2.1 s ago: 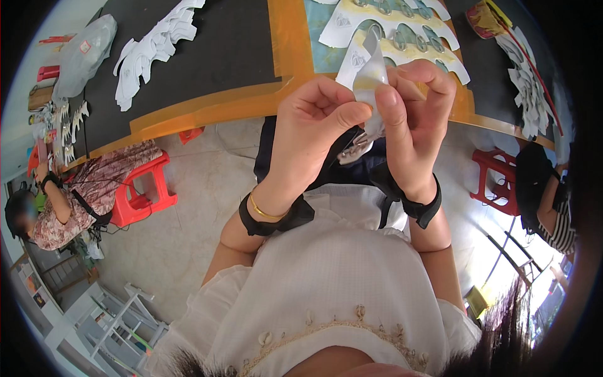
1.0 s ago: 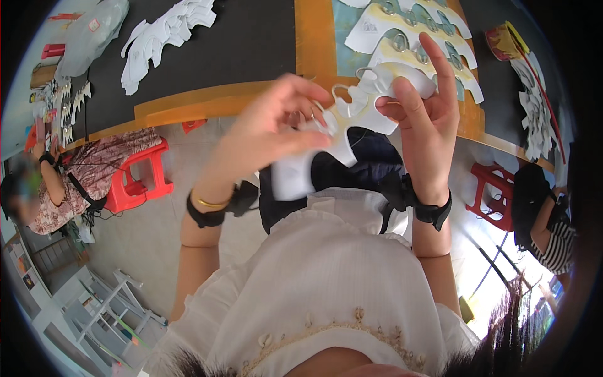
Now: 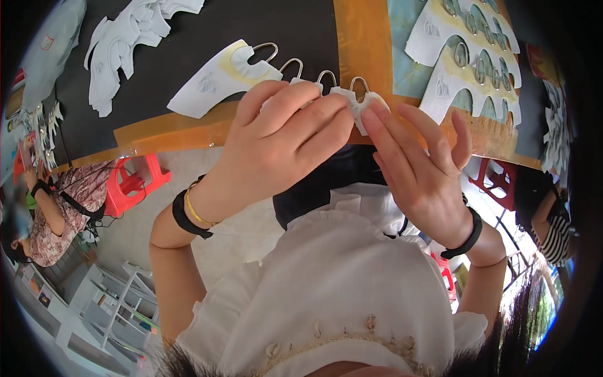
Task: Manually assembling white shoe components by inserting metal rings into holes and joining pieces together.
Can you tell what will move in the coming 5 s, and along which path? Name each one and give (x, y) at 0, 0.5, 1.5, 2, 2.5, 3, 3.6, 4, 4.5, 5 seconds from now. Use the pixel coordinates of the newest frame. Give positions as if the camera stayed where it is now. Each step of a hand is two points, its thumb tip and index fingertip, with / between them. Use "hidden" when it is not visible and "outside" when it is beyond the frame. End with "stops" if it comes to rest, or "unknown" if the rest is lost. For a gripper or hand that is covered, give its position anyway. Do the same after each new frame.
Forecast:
white scalloped shoe piece with four metal rings: (300, 91) (301, 89) (302, 89) (303, 87) (302, 94) (307, 91) (309, 95) (318, 102) stops
left hand: (329, 128)/(345, 113) (320, 128)/(339, 116) (324, 124)/(337, 120) (323, 125)/(344, 114) (316, 129)/(347, 118) (307, 121)/(317, 110) (319, 95)/(313, 86) (320, 100)/(315, 95) (309, 95)/(303, 92) (307, 94)/(306, 87)
right hand: (394, 151)/(377, 118) (394, 150)/(375, 117) (389, 155)/(382, 143) (387, 151)/(376, 147) (388, 149)/(367, 138) (362, 149)/(361, 132) (354, 147)/(351, 136) (375, 150)/(368, 136) (369, 151)/(318, 140) (351, 149)/(333, 145)

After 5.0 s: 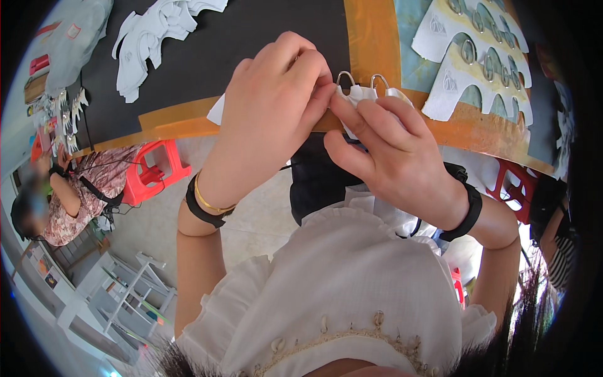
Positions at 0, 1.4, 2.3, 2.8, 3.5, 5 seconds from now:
left hand: (320, 89)/(319, 81) (316, 122)/(326, 107) (314, 127)/(346, 104) (309, 121)/(346, 103) (314, 122)/(346, 109) (314, 130)/(345, 116)
right hand: (362, 142)/(344, 136) (366, 147)/(361, 145) (367, 84)/(355, 61) (376, 76)/(357, 56) (378, 138)/(366, 114) (387, 141)/(374, 129)

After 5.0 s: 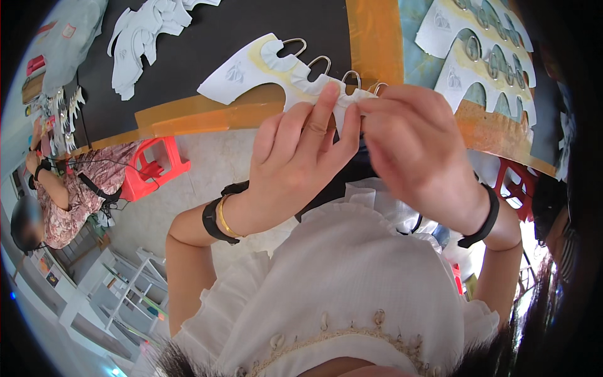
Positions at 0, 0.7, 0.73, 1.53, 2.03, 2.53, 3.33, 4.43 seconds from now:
white scalloped shoe piece with four metal rings: (320, 90) (321, 89) (321, 88) (321, 89) (345, 95) (347, 92) (354, 89) (353, 87)
left hand: (314, 126)/(345, 112) (313, 126)/(342, 112) (312, 126)/(340, 112) (319, 130)/(335, 110) (308, 131)/(285, 87) (317, 123)/(323, 108) (315, 119)/(319, 101) (312, 128)/(323, 109)
right hand: (389, 139)/(376, 127) (383, 142)/(376, 133) (381, 142)/(375, 135) (370, 138)/(365, 125) (404, 130)/(389, 101) (362, 138)/(351, 123) (369, 123)/(350, 121) (357, 134)/(345, 104)

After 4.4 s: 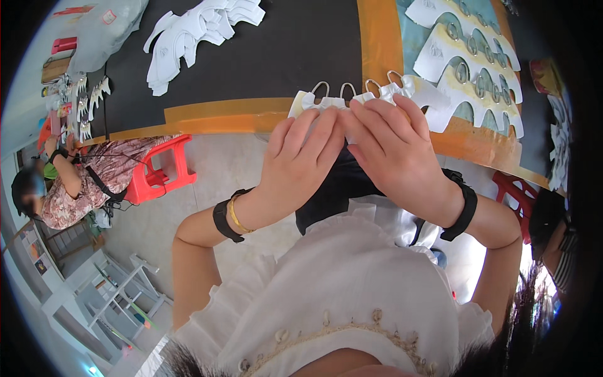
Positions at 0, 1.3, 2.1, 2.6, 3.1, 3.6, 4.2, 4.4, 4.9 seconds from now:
left hand: (325, 140)/(336, 124) (291, 120)/(302, 103) (294, 100)/(298, 93) (299, 97)/(298, 94) (300, 100)/(296, 94) (298, 96)/(290, 92) (293, 113)/(300, 98) (292, 125)/(305, 104) (294, 126)/(299, 115)
right hand: (363, 145)/(354, 118) (348, 147)/(332, 107) (350, 137)/(343, 126) (344, 136)/(341, 123) (343, 136)/(340, 123) (349, 135)/(342, 124) (349, 136)/(343, 125) (349, 138)/(335, 111) (341, 152)/(328, 125)

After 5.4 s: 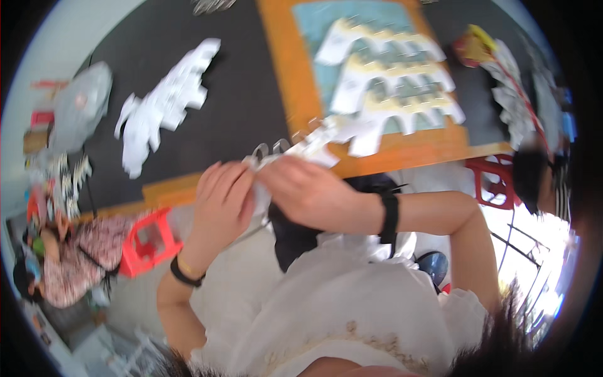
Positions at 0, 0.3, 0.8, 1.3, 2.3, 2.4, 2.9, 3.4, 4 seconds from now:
white scalloped shoe piece with four metal rings: (297, 156) (284, 152) (288, 221) hidden (508, 80) (509, 79) (502, 78) (506, 87) (506, 87)
white scalloped shoe piece with four metal rings: (384, 36) (384, 36) (384, 36) (384, 36) (384, 36) (384, 36) (384, 36) (384, 36) (372, 36)
left hand: (248, 193)/(247, 176) (243, 191)/(229, 171) (242, 234)/(227, 230) (369, 222)/(372, 178) (250, 148)/(251, 139) (251, 147)/(253, 139) (255, 153)/(258, 144) (265, 150)/(267, 139) (321, 36)/(313, 41)
right hand: (289, 199)/(272, 181) (274, 193)/(259, 172) (308, 215)/(318, 174) unknown

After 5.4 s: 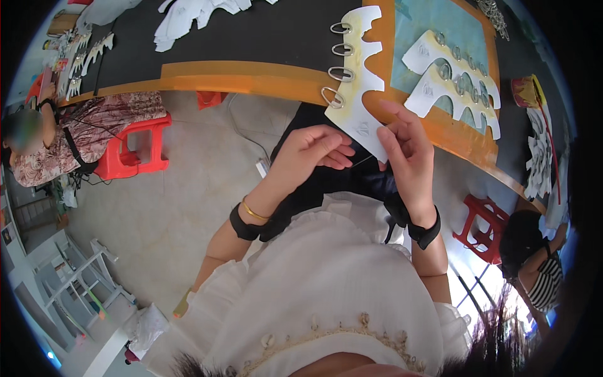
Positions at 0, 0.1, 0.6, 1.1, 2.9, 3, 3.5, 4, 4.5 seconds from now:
white scalloped shoe piece with four metal rings: (355, 71) (356, 79) (360, 93) stops
left hand: (336, 133)/(347, 141) (327, 127)/(345, 139) (348, 127)/(363, 128) (348, 132)/(365, 129) (366, 130)/(365, 136) (365, 130)/(365, 134) (364, 131)/(368, 130) (365, 133)/(366, 129) (358, 137)/(360, 125)
right hand: (379, 132)/(380, 106) (383, 144)/(382, 118) (376, 153)/(381, 128) (392, 149)/(401, 133) (379, 145)/(388, 137) (377, 141)/(385, 137) (379, 144)/(390, 142) (377, 145)/(386, 137) (383, 143)/(390, 136)

